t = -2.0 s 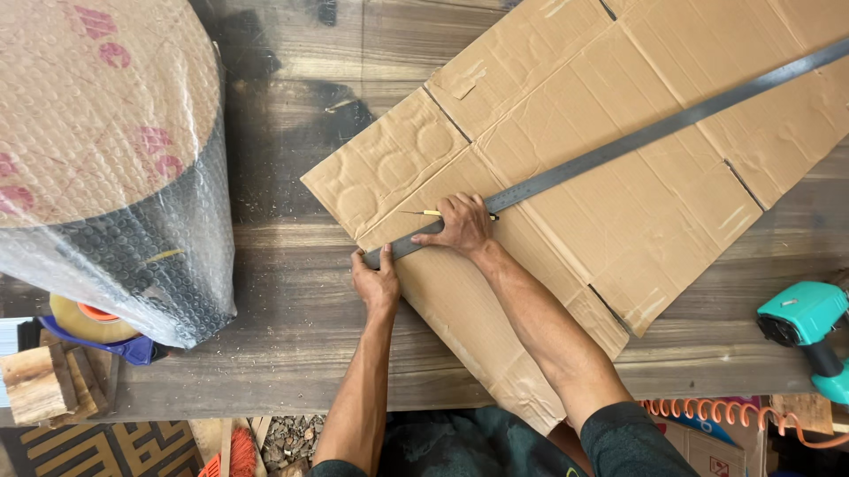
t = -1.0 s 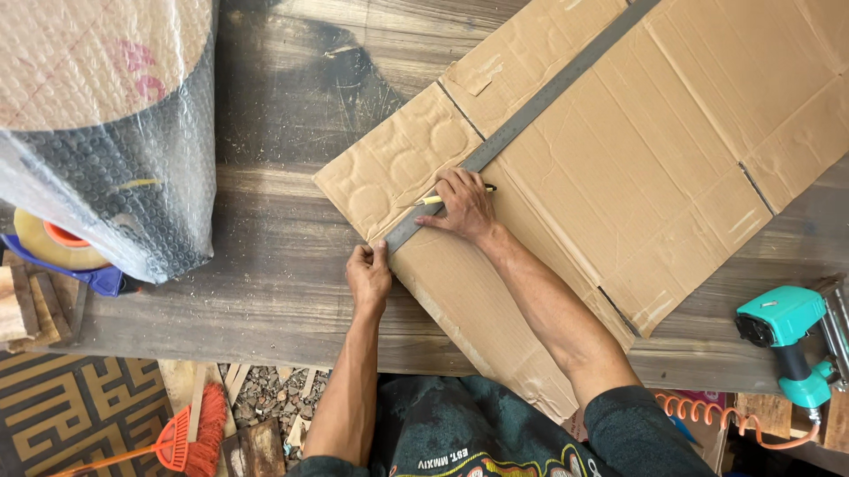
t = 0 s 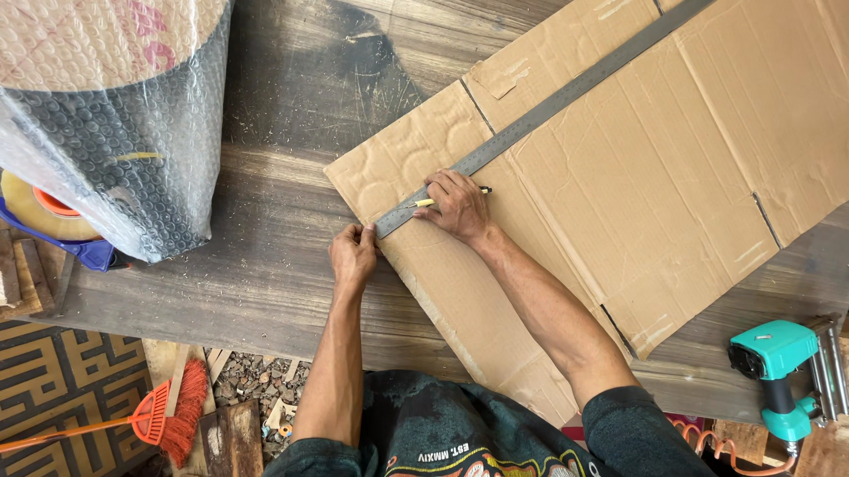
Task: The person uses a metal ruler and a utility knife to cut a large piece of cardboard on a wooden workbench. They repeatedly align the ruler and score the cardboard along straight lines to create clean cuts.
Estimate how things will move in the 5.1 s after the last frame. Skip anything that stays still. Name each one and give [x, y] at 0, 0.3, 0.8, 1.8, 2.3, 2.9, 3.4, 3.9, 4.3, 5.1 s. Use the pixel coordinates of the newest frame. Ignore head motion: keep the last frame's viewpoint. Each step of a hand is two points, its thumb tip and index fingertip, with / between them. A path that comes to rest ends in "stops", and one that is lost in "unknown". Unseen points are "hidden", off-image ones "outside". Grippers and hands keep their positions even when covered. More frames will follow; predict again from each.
left hand: [370, 225]/[373, 237] [373, 226]/[374, 233] [371, 224]/[367, 224] [374, 223]/[370, 225] [381, 224]/[369, 224] [382, 223]/[371, 230] [384, 226]/[359, 187] [386, 226]/[358, 186] stops

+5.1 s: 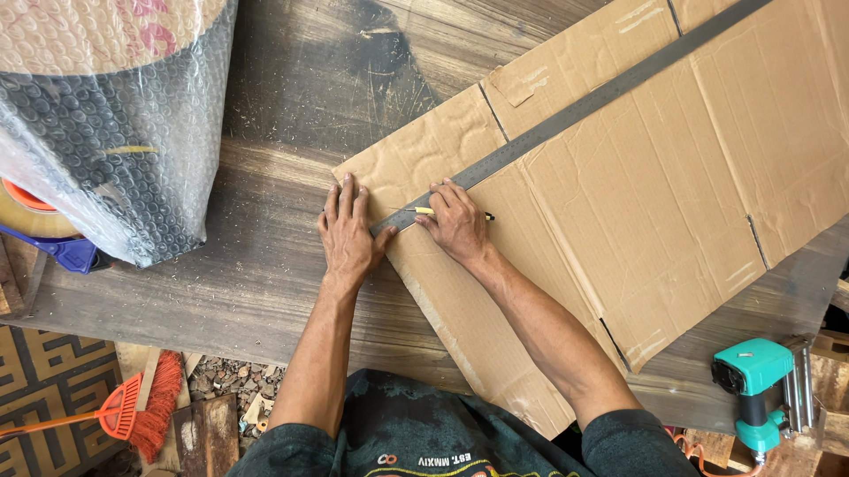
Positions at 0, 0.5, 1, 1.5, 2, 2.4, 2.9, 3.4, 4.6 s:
yellow utility knife: [438, 212] [441, 199] [426, 194] [426, 196] [438, 187] [444, 181] [449, 178] [459, 173] [468, 166]
right hand: [414, 219]/[433, 206] [412, 208]/[434, 201] [394, 216]/[409, 202] [392, 216]/[408, 207] [406, 209]/[423, 200] [412, 203]/[428, 194] [418, 201]/[430, 191] [427, 196]/[441, 186] [437, 188]/[451, 180]

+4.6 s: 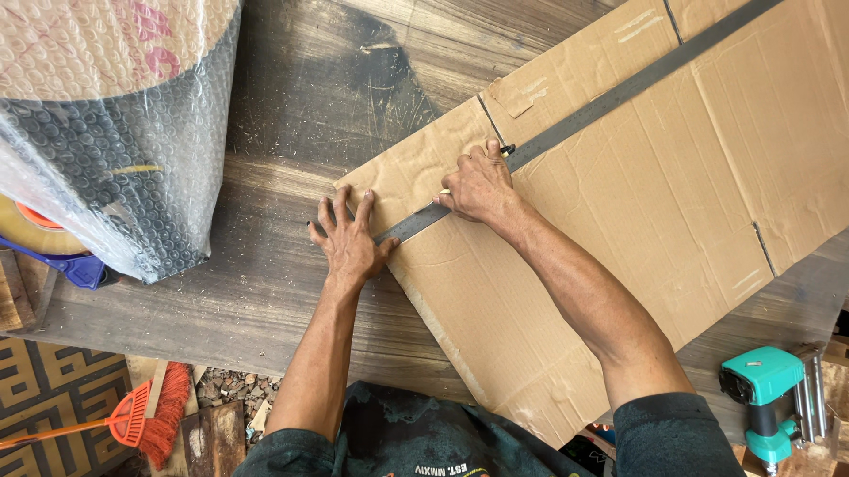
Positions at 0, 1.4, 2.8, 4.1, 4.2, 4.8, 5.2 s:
long metal ruler: [584, 117] [604, 136] [643, 205] [651, 261] [644, 273] [607, 317] [570, 311]
yellow utility knife: [468, 176] [456, 206] [452, 246] [458, 262] [457, 264] [438, 272] [385, 261]
large flattened cardboard box: [625, 187] [625, 187] [652, 194] [626, 205] [623, 208] [587, 214] [548, 208]
left hand: [395, 246]/[369, 196] [399, 246]/[369, 194] [360, 216]/[331, 238] [348, 212]/[331, 237] [338, 213]/[321, 231] [339, 192]/[299, 183] [313, 185]/[290, 111]
right hand: [437, 198]/[452, 190] [434, 224]/[456, 208] [425, 261]/[451, 248] [431, 275]/[460, 267] [429, 276]/[459, 269] [410, 277]/[437, 278] [358, 267]/[383, 267]

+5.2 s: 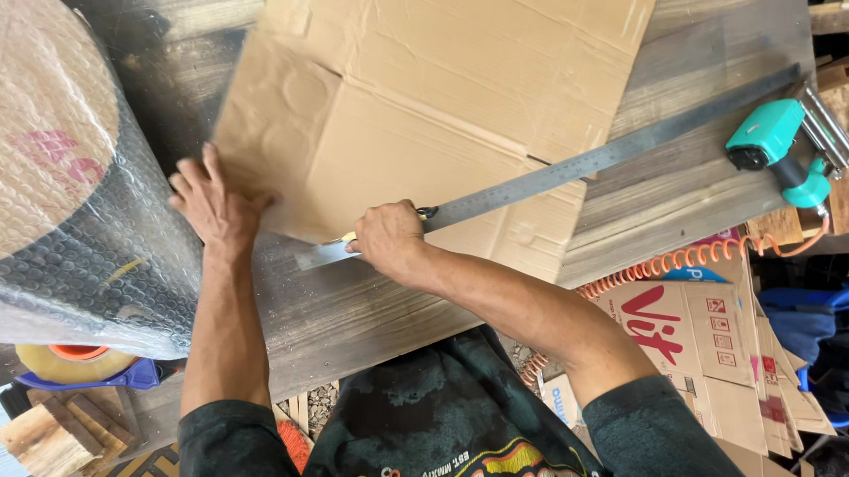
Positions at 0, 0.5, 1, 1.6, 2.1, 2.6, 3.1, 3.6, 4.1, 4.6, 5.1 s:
long metal ruler: [550, 176] [543, 176] [491, 247] [433, 243] [418, 244] [394, 238] [404, 238] [405, 236] [403, 237] [407, 241] [392, 230]
yellow utility knife: [371, 231] [345, 211] [362, 202] [328, 209] [319, 204] [318, 204] [315, 202] [316, 202] [317, 202] [347, 203] [402, 208]
large flattened cardboard box: [458, 86] [450, 66] stops
left hand: [271, 202]/[208, 148] [295, 234]/[281, 213] [325, 226]/[293, 193] [319, 213]/[265, 175] [318, 197]/[256, 170] [313, 196]/[249, 171] [319, 196]/[251, 172] [314, 204]/[249, 171] [314, 204]/[252, 171] [312, 198]/[251, 168] [319, 197]/[325, 200]
right hand: [352, 248]/[374, 237] [325, 224]/[346, 217] [334, 205]/[362, 208] [329, 214]/[324, 188] [323, 209]/[312, 190] [321, 211]/[309, 189] [326, 212]/[310, 188] [324, 211]/[308, 187] [324, 209]/[309, 187] [356, 214]/[345, 198] [405, 230]/[413, 221]

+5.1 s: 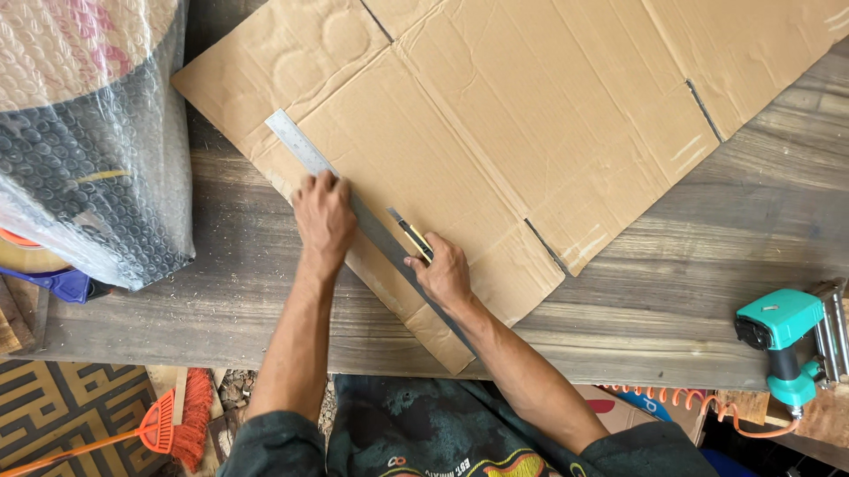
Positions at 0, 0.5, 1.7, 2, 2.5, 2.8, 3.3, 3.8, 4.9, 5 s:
long metal ruler: [395, 254] [394, 246] [411, 270] stops
yellow utility knife: [415, 238] [414, 237] [464, 291] [464, 292] [462, 288] [462, 288] [462, 287] [461, 288] [439, 271] [436, 267]
left hand: [340, 191]/[345, 196] [405, 261]/[398, 253] [444, 308]/[416, 265] [442, 311]/[416, 265] [442, 309]/[415, 265] [443, 310]/[417, 265] [443, 308]/[416, 264] [442, 308]/[416, 264] [427, 296]/[405, 263] [413, 283]/[398, 257]
right hand: [408, 261]/[419, 256] [410, 260]/[421, 255] [465, 310]/[469, 306] [463, 312]/[469, 307] [464, 311]/[468, 306] [466, 311]/[469, 305] [465, 311]/[469, 305] [465, 311]/[467, 303] [445, 292]/[448, 286] [442, 291]/[444, 282]

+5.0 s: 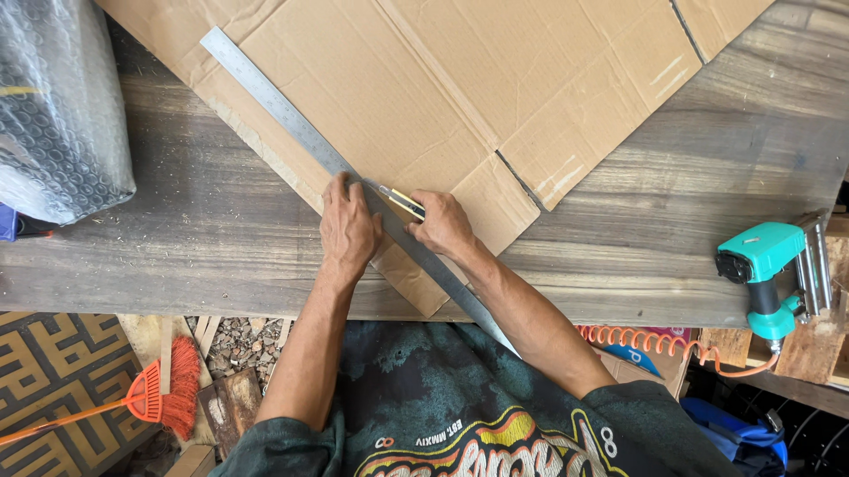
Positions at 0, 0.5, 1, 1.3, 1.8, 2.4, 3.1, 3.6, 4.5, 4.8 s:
long metal ruler: [374, 204] [376, 208] [371, 204] [365, 194] [338, 174] [321, 152] stops
yellow utility knife: [402, 200] [393, 190] [344, 133] [314, 103] [271, 62] [247, 30] [249, 32] [253, 32] [252, 33] [249, 24]
left hand: [379, 218]/[361, 190] [361, 193]/[345, 167] [334, 172]/[304, 133] [321, 164]/[294, 127] [292, 141]/[250, 75] [265, 102]/[226, 49] [270, 101]/[229, 55] [271, 99]/[230, 55] [271, 99]/[230, 55] [272, 102]/[238, 52]
right hand: [410, 225]/[411, 216] [401, 217]/[403, 207] [347, 155]/[356, 153] [322, 131]/[324, 118] [277, 84]/[279, 80] [248, 54]/[251, 47] [250, 54]/[253, 47] [254, 58]/[257, 50] [254, 57]/[256, 48] [248, 54]/[257, 48]

